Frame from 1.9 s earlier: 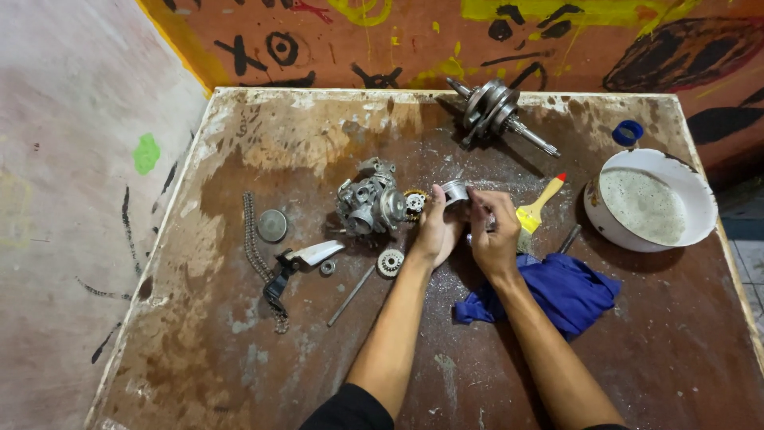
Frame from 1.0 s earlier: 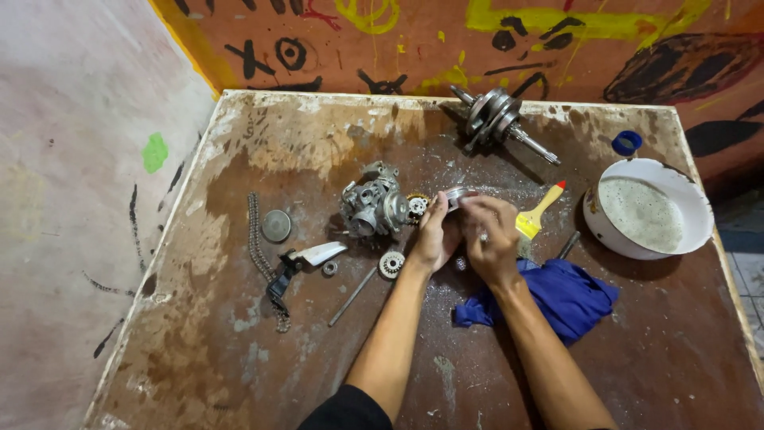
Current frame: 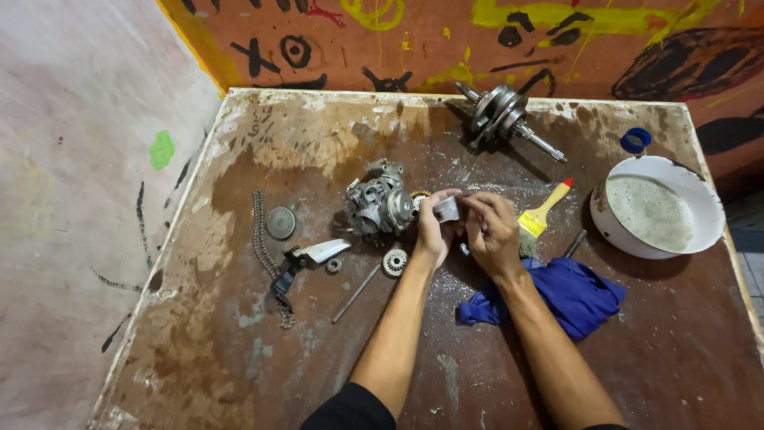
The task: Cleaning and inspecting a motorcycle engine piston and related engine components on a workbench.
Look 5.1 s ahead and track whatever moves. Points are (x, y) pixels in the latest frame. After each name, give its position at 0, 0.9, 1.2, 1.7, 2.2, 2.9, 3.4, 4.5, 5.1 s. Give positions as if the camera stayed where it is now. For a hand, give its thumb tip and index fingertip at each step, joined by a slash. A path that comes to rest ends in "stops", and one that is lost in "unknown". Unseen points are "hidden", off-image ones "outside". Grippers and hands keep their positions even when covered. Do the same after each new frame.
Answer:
folded piece of sandpaper: (468, 213) (463, 216) (464, 214) (461, 220) (464, 214) (458, 221) (458, 227) (460, 228) (465, 231)
left hand: (434, 196)/(458, 193) (428, 189)/(451, 193) (449, 193)/(463, 194) (427, 201)/(446, 208) (423, 203)/(442, 204) (421, 200)/(445, 201) (423, 197)/(444, 202) (418, 198)/(436, 203) (418, 201)/(436, 204)
right hand: (472, 211)/(466, 202) (461, 219)/(458, 200) (470, 229)/(458, 198) (460, 223)/(456, 198) (462, 217)/(455, 198) (453, 219)/(447, 203) (453, 224)/(446, 209) (456, 223)/(451, 209) (462, 225)/(453, 214)

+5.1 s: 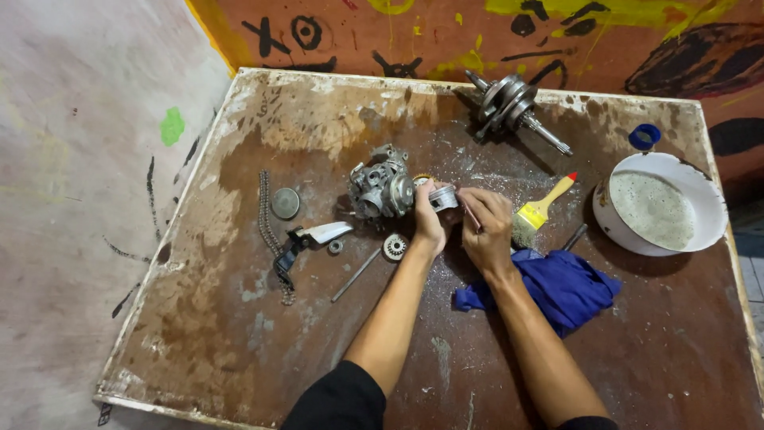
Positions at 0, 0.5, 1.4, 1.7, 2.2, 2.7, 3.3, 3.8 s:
right hand: (468, 206)/(460, 195) (458, 211)/(451, 200) (459, 216)/(456, 197) (463, 215)/(459, 204) (467, 209)/(464, 198) (464, 209)/(460, 194) (477, 203)/(470, 196) (477, 222)/(466, 195)

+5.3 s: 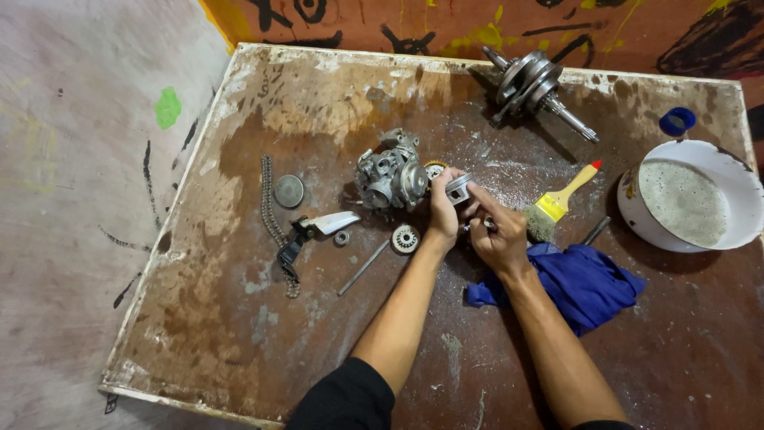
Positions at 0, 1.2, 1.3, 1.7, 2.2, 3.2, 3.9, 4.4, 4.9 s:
folded piece of sandpaper: (487, 220) (494, 220) (493, 221) (515, 203) (488, 216) (489, 222) (494, 219) (490, 220) (491, 210)
right hand: (483, 215)/(471, 186) (488, 210)/(480, 187) (487, 214)/(478, 191) (513, 192)/(524, 175) (487, 206)/(479, 184) (487, 204)/(476, 192) (500, 200)/(483, 190) (493, 201)/(477, 188) (487, 195)/(490, 186)

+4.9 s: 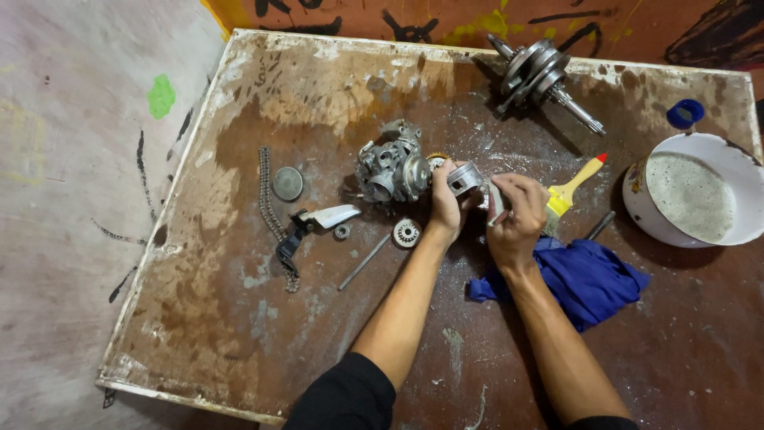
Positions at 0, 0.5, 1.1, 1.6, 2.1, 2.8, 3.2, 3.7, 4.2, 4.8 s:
folded piece of sandpaper: (495, 203) (489, 201) (484, 205) (481, 209) (480, 210) (481, 208) (482, 207) (482, 210) stops
right hand: (491, 187)/(495, 179) (484, 189)/(483, 178) (478, 189)/(482, 180) (473, 194)/(476, 184) (471, 194)/(474, 187) (473, 194)/(476, 184) (477, 190)/(480, 182) (474, 196)/(477, 185) stops

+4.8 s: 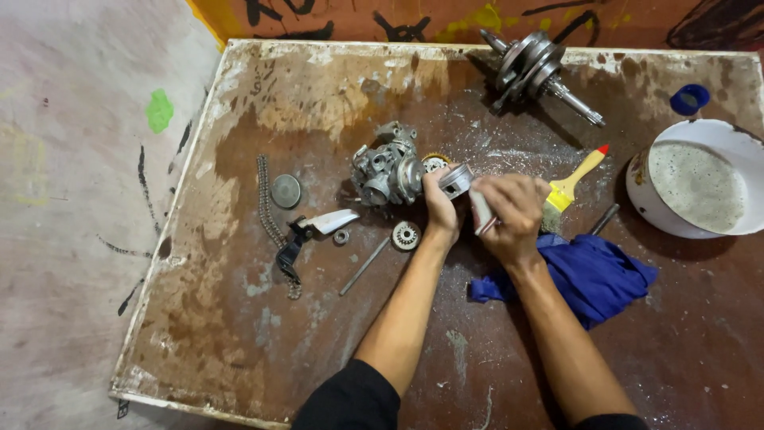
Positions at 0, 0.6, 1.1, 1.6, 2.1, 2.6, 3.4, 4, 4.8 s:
folded piece of sandpaper: (481, 210) (484, 204) (493, 208) (485, 214) (494, 201) (480, 202) (487, 202) (471, 203) (479, 189)
right hand: (473, 194)/(475, 185) (477, 190)/(478, 180) (494, 191)/(485, 185) (479, 198)/(468, 184) (479, 188)/(495, 184) (472, 191)/(480, 186) (479, 188)/(475, 175) (468, 194)/(467, 177) (488, 189)/(482, 168)

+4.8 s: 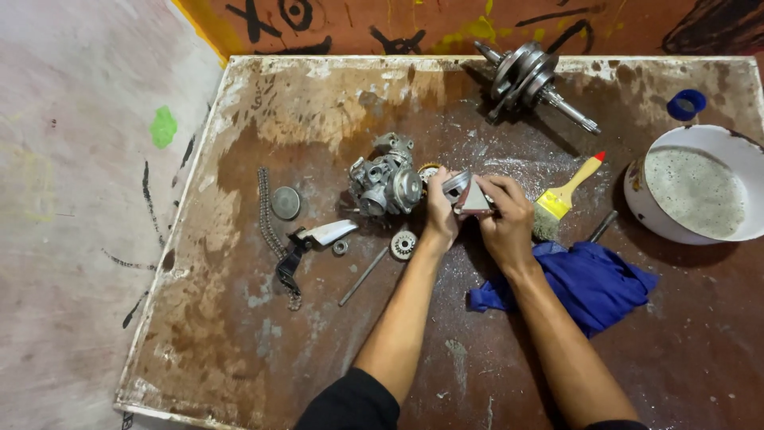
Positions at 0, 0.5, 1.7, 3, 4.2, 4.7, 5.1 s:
silver engine piston: (456, 186) (476, 193) (483, 194) (483, 191) (475, 186) (466, 186) (474, 189)
folded piece of sandpaper: (474, 198) (497, 204) (510, 210) (506, 207) (503, 202) (512, 199) (509, 206)
left hand: (435, 170)/(459, 179) (462, 178)/(483, 201) (468, 189)/(485, 202) (467, 185)/(476, 204) (454, 181)/(463, 200) (441, 171)/(467, 188) (469, 183)/(475, 189)
right hand: (484, 198)/(476, 178) (491, 185)/(491, 177) (496, 189)/(498, 187) (495, 191)/(497, 184) (492, 183)/(492, 179) (498, 181)/(503, 176) (496, 195)/(503, 181)

